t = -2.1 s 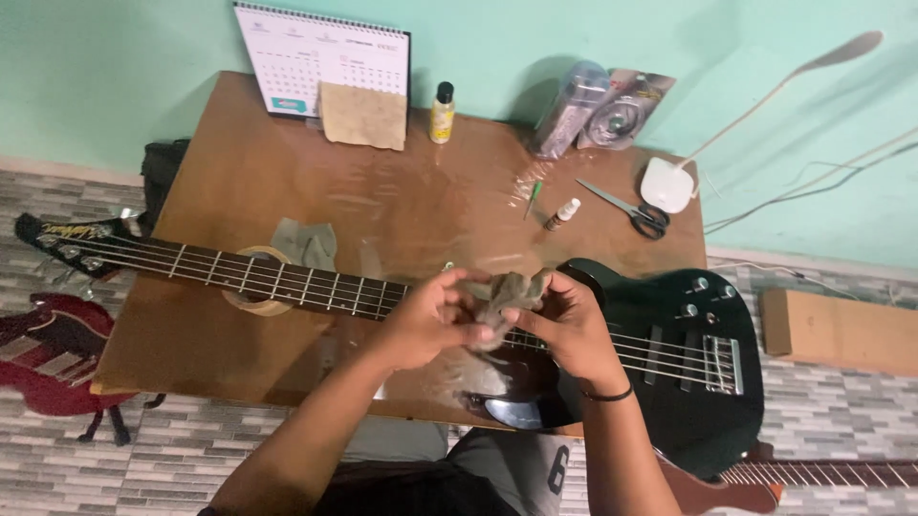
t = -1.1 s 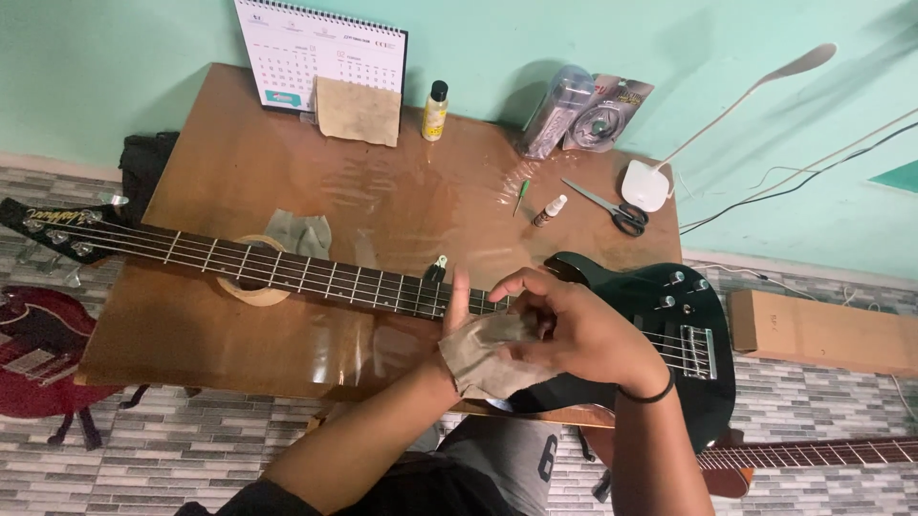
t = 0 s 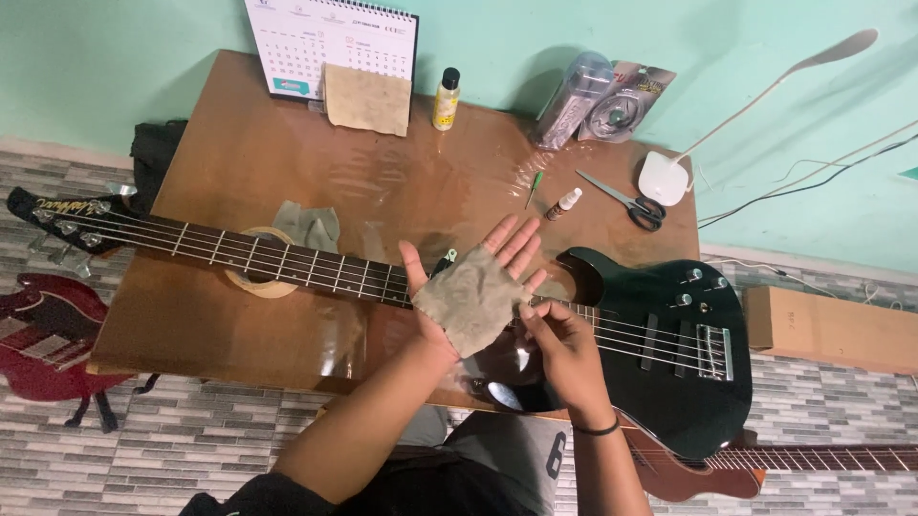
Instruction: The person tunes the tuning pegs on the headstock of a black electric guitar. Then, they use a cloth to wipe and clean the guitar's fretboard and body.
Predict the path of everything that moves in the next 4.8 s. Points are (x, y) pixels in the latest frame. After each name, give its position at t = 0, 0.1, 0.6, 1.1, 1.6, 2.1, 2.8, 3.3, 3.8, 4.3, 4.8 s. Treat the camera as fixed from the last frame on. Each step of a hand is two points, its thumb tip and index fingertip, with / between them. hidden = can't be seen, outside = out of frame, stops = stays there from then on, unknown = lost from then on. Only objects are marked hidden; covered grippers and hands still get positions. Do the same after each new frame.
grey-beige stained wiping cloth: (472, 300) (472, 302) (479, 291) (456, 273) (458, 282) (487, 291) (472, 279) (470, 279) (444, 279) (439, 281) (493, 322)
small brown spray bottle with white top: (562, 204) (562, 204) (562, 204) (567, 206) (589, 265) (563, 318) (547, 309) (552, 313) (567, 214) (554, 217) (554, 219)
left hand: (399, 242)/(516, 215) (404, 244)/(520, 221) (403, 236)/(516, 211) (378, 218)/(485, 191) (386, 222)/(496, 201) (399, 251)/(509, 203) (382, 239)/(491, 191) (382, 234)/(492, 188) (357, 232)/(467, 188) (359, 226)/(466, 192) (468, 235)/(477, 293)
right hand: (523, 310)/(523, 328) (527, 307)/(521, 325) (531, 293)/(530, 311) (554, 223)/(566, 199) (583, 266)/(568, 262) (567, 298)/(551, 348) (548, 291)/(534, 333) (555, 294)/(536, 340) (555, 208)/(559, 208) (544, 228)/(565, 188) (577, 305)/(557, 289)

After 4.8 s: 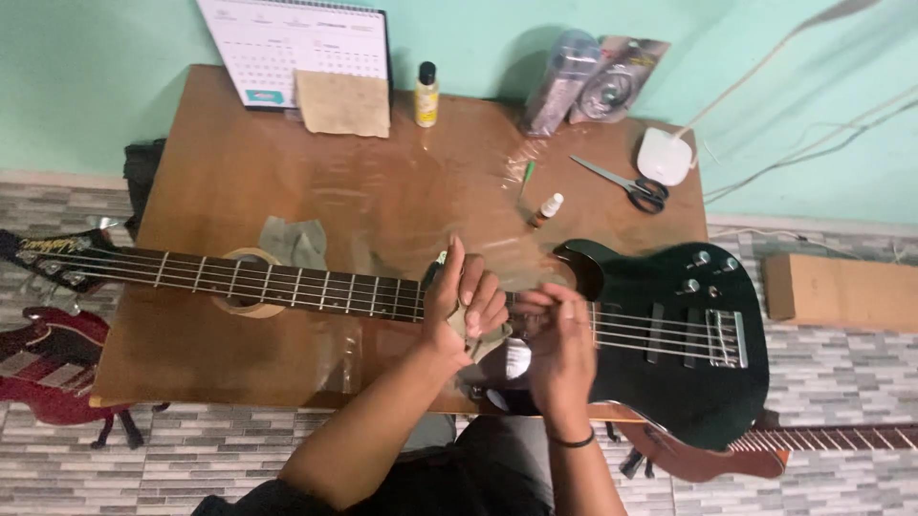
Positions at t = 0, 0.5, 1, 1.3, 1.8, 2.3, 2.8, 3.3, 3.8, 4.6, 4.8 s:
grey-beige stained wiping cloth: (482, 330) (526, 336) (634, 313) (591, 328) (634, 326) (692, 333) (734, 346) (750, 348) (709, 349) (681, 339) (643, 330)
left hand: (450, 240)/(464, 301) (530, 290)/(547, 267) (620, 323)/(626, 318) (533, 306)/(547, 286) (513, 277)/(488, 307) (519, 288)/(481, 315) (516, 287)/(482, 319) (506, 288)/(476, 310) (507, 289)/(478, 311) (517, 287)/(488, 313) (519, 288)/(487, 313)
right hand: (571, 305)/(550, 288) (547, 339)/(554, 346) (649, 346)/(657, 339) (631, 345)/(622, 322) (573, 324)/(608, 285) (640, 332)/(680, 294) (685, 333)/(740, 307) (711, 338)/(758, 309) (650, 354)/(707, 312) (624, 345)/(674, 302) (572, 350)/(632, 302)

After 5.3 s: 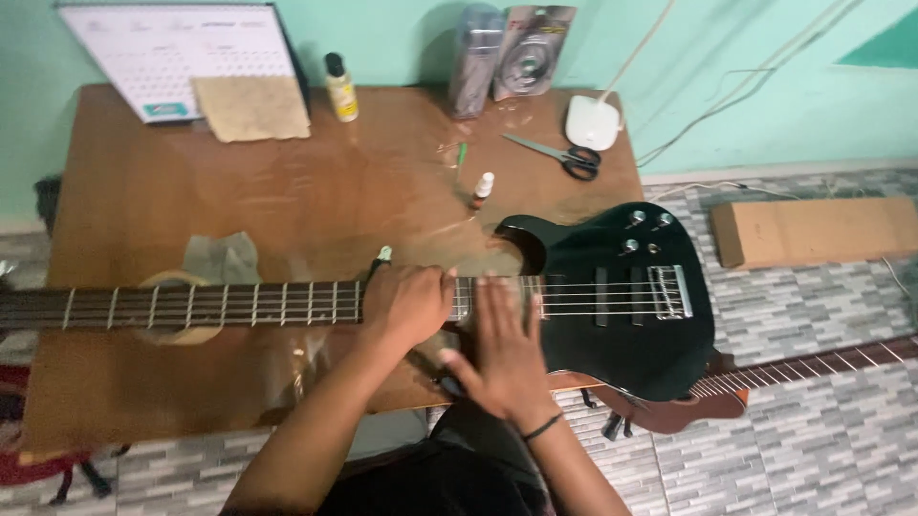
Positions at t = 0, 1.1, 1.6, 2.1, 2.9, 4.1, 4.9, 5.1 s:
grey-beige stained wiping cloth: (498, 298) (370, 297) (306, 303) (321, 331) (310, 307) (222, 311) (105, 315) (85, 317)
left hand: (453, 272)/(432, 300) (225, 297)/(214, 281) (268, 295)/(251, 283) (308, 336)/(287, 330) (57, 319)/(62, 352) outside/(61, 280) outside/(14, 280) (17, 303)/(85, 261)
right hand: (435, 353)/(476, 280) (312, 348)/(362, 266) (319, 276)/(335, 238) (348, 334)/(359, 323) (285, 348)/(308, 282) (197, 386)/(223, 291) (99, 402)/(111, 293) (53, 402)/(74, 293)

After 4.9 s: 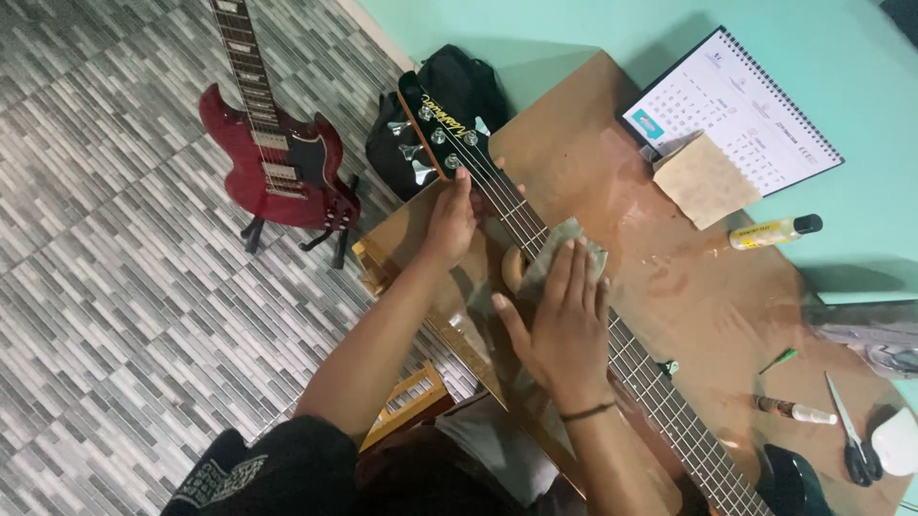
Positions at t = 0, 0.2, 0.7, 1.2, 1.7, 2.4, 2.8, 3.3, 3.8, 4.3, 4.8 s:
grey-beige stained wiping cloth: (556, 258) (542, 244) (542, 244) (555, 268) (557, 269) (529, 237) (499, 200) (497, 200) (511, 207) (511, 205) (519, 213)
left hand: (469, 155)/(510, 167) (467, 164)/(502, 168) (470, 159)/(496, 160) (448, 159)/(501, 180) (447, 155)/(499, 178) (462, 164)/(465, 150) (455, 172)/(478, 162) (442, 160)/(481, 146) (440, 170)/(514, 159) (442, 195)/(476, 154) (466, 251)/(433, 178)
right hand: (490, 302)/(568, 246) (469, 272)/(544, 218) (469, 273)/(545, 220) (486, 294)/(561, 242) (485, 294)/(562, 241) (508, 246)/(532, 212) (469, 198)/(511, 174) (463, 197)/(495, 168) (466, 233)/(520, 182) (446, 234)/(522, 184) (452, 245)/(528, 193)

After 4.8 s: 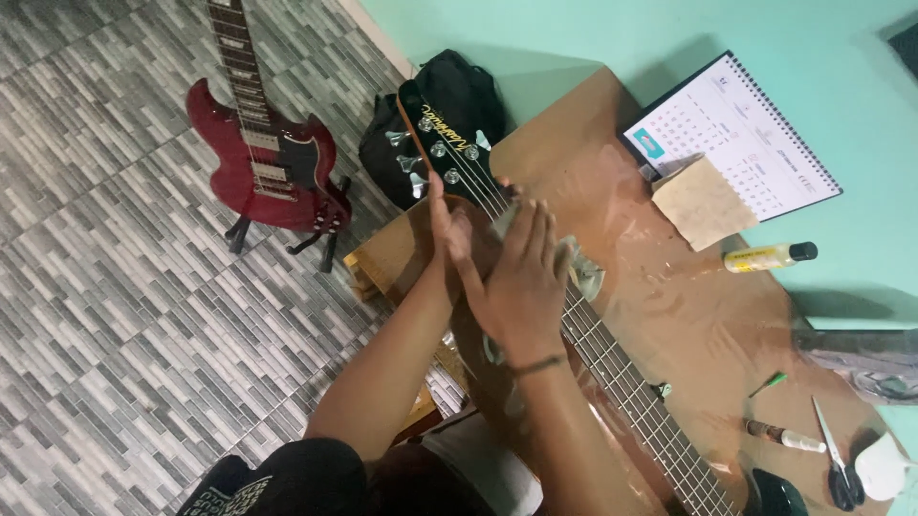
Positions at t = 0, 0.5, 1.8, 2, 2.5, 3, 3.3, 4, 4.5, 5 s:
grey-beige stained wiping cloth: (519, 226) (527, 230) hidden hidden (610, 336) (589, 299) (535, 260) (528, 239) (560, 267) (581, 301)
left hand: (460, 260)/(429, 183) (428, 188)/(507, 183) (425, 188)/(500, 148) (426, 187)/(505, 155) (428, 190)/(493, 179) (446, 190)/(457, 207) (474, 185)/(472, 197) (482, 221)/(479, 198) (458, 194)/(475, 195) (487, 227)/(465, 232)
right hand: (449, 257)/(528, 206) (456, 247)/(538, 205) (411, 180)/(483, 139) (406, 207)/(477, 158) (533, 353)/(619, 316) (511, 314)/(593, 287) (454, 272)/(543, 241) (435, 256)/(523, 218) (484, 271)/(566, 249) (517, 305)/(595, 282)

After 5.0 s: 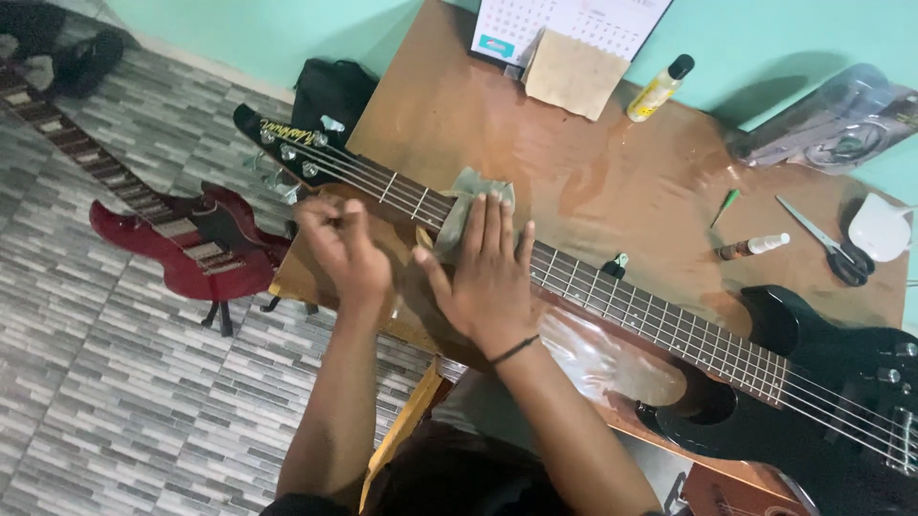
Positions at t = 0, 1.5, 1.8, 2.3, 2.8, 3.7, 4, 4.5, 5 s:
grey-beige stained wiping cloth: (470, 222) (519, 256) (539, 262) (541, 257) (569, 273) (614, 294) (621, 300) (654, 319) (659, 315)
left hand: (355, 202)/(341, 216) (523, 229)/(508, 207) (512, 230)/(504, 225) (505, 226)/(497, 225) (508, 218)/(492, 221) (545, 228)/(520, 263) (547, 228)/(521, 264) (640, 252)/(590, 284) (614, 262)/(573, 277)
right hand: (410, 255)/(480, 199) (468, 309)/(523, 248) (507, 316)/(555, 256) (481, 287)/(522, 226) (498, 317)/(566, 245) (574, 301)/(620, 259) (566, 320)/(625, 274) (614, 328)/(656, 289) (621, 315)/(659, 284)

